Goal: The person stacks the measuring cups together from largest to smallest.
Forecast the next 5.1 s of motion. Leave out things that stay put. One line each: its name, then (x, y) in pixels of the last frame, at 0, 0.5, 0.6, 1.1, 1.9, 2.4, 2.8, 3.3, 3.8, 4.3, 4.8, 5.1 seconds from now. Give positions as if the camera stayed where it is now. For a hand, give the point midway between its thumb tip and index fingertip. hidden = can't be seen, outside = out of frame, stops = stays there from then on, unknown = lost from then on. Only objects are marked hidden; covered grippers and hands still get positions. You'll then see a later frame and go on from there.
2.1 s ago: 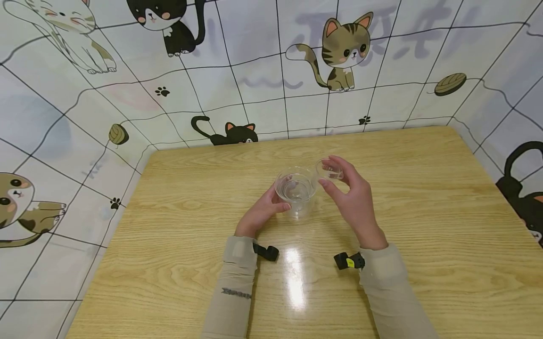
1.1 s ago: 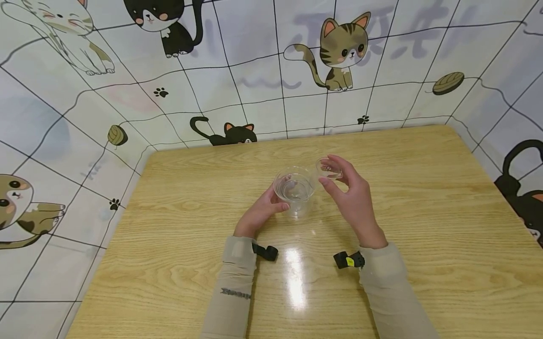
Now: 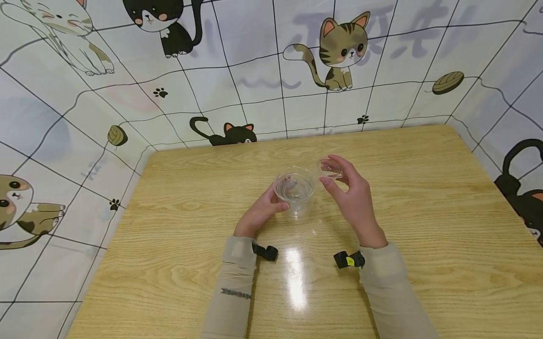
small clear plastic measuring cup: (330, 169) (330, 169) (329, 169) (331, 168) (332, 168) (333, 168) (332, 168) (333, 168) (329, 169) (324, 170) (319, 171) (310, 176)
right hand: (329, 167) (328, 167) (328, 167) (329, 166) (330, 166) (330, 166) (330, 165) (330, 165) (326, 167) (322, 169) (317, 170) (310, 175)

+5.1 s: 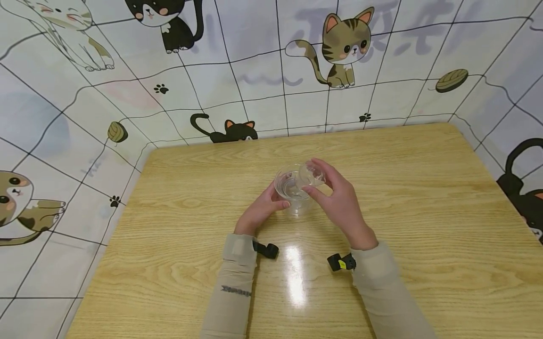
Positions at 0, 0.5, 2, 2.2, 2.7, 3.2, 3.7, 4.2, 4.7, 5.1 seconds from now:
small clear plastic measuring cup: (312, 174) (310, 176) (306, 181) (306, 181) (305, 181) (304, 184) stops
right hand: (312, 174) (310, 176) (307, 179) (306, 179) (306, 179) (303, 183) stops

